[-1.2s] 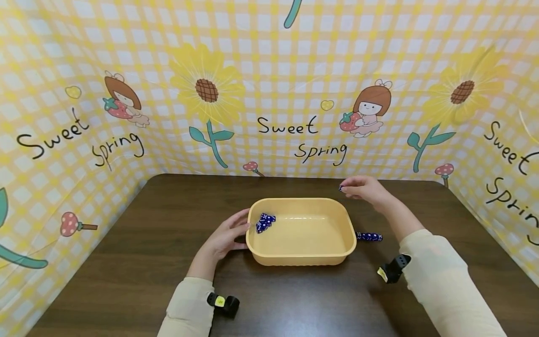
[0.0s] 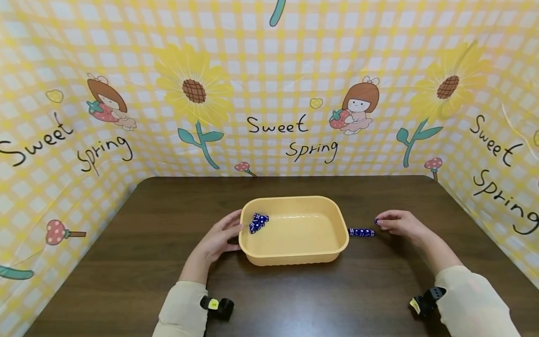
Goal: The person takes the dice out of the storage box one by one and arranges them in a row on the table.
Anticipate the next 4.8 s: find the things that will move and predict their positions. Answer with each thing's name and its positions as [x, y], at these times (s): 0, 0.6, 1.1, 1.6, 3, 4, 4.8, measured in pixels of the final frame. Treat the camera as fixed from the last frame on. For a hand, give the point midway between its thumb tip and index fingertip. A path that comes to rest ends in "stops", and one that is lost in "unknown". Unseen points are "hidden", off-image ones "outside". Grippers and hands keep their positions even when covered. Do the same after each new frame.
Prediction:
blue die with white pips: [377, 222] [377, 230] stops
right hand: [367, 219] [367, 226] [365, 230] [364, 228] [333, 181] [275, 192] [253, 211]

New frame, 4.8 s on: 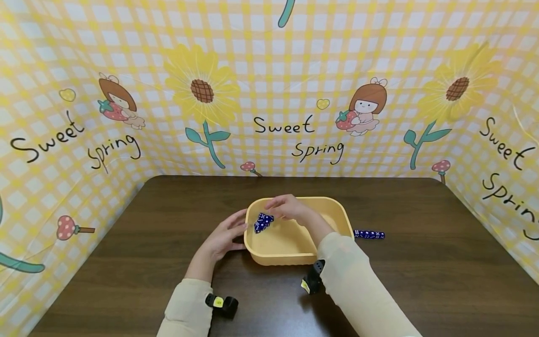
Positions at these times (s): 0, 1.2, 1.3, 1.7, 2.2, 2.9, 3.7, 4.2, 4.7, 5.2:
blue die with white pips: [267, 224] [267, 223] [267, 223] [268, 222] [269, 221] [270, 226] [271, 219] [282, 203] [305, 191] [343, 191]
right hand: [258, 210] [258, 220] [258, 220] [258, 222] [259, 224] [260, 226] [263, 219] [272, 203] [295, 190] [332, 190]

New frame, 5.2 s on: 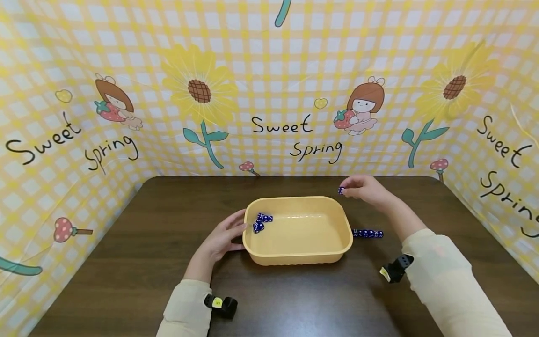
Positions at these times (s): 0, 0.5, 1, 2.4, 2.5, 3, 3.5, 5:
blue die with white pips: [341, 190] [371, 200] [383, 218] [386, 233] stops
right hand: [330, 190] [360, 199] [373, 216] [374, 231] [374, 231] [374, 229] [377, 220] [308, 181]

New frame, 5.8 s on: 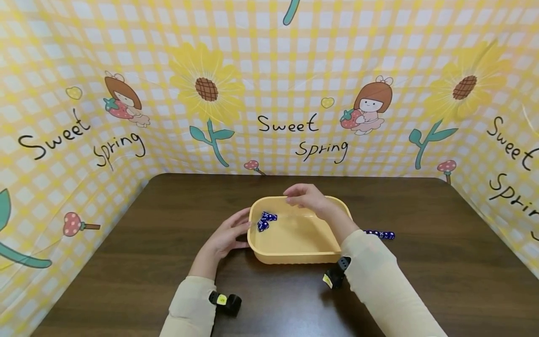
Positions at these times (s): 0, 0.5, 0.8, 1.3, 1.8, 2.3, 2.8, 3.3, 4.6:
blue die with white pips: [266, 226] [266, 226] [266, 226] [266, 225] [266, 224] [268, 227] [269, 228] [270, 221] [330, 193]
right hand: [276, 197] [261, 211] [258, 217] [258, 222] [257, 224] [260, 227] [260, 228] [261, 221] [320, 193]

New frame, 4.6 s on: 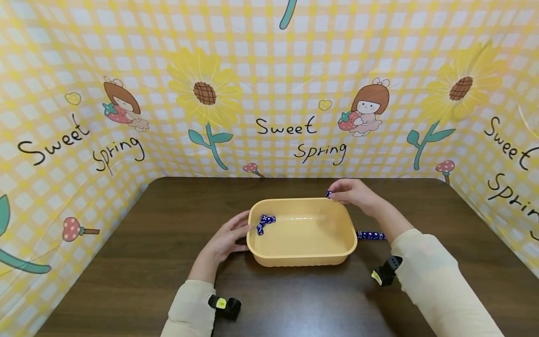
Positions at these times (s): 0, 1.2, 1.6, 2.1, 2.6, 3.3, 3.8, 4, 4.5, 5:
blue die with white pips: [328, 195] [392, 214] [396, 226] [397, 234] stops
right hand: [319, 194] [382, 213] [385, 225] [386, 232] [385, 235] [384, 233] [382, 205] [372, 193] [339, 181] [303, 184]

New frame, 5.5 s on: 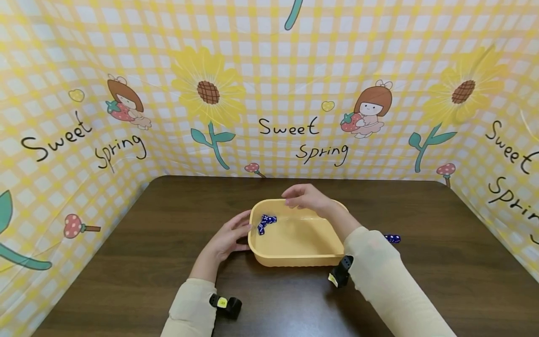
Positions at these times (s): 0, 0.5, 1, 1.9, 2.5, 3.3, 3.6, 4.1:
blue die with white pips: [275, 220] [275, 220] [275, 220] [275, 220] [276, 222] [275, 222] [276, 219] [279, 209]
right hand: [275, 199] [266, 210] [264, 217] [265, 220] [267, 224] [267, 225] [267, 220] [269, 210]

